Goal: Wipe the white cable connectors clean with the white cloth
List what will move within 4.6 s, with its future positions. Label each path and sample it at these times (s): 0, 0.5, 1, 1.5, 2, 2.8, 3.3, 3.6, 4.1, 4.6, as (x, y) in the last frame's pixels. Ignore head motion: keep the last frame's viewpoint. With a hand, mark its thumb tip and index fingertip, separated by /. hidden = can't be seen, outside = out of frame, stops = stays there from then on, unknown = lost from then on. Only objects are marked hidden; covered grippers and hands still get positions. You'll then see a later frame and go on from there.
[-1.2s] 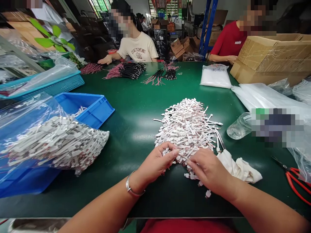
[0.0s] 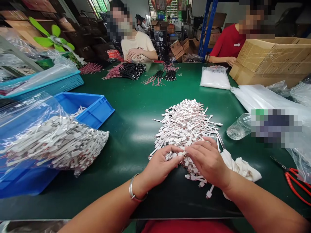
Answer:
bunch of white cable connectors: (170, 157) (166, 160) (168, 164) (168, 155) (166, 157) (164, 169) (127, 180) (114, 164) (108, 171) (108, 171)
short white cable connector: (184, 153) (181, 163) hidden hidden hidden hidden hidden hidden hidden hidden
short white cable connector: hidden hidden hidden (186, 152) (188, 154) (181, 168) hidden hidden hidden hidden
left hand: (185, 156)/(184, 154) (180, 147)/(175, 156) (182, 150)/(177, 151) (185, 155)/(180, 154) (183, 157)/(182, 154) (185, 152)/(178, 155) (149, 161)/(152, 159) (129, 151)/(131, 145) (119, 172)/(114, 151) (124, 163)/(121, 160)
right hand: (191, 154)/(184, 151) (186, 170)/(189, 174) (192, 144)/(186, 143) (194, 151)/(185, 149) (195, 153)/(191, 150) (183, 176)/(190, 183) (178, 196)/(176, 194) (179, 195)/(177, 193) (183, 189)/(180, 186) (184, 188)/(179, 183)

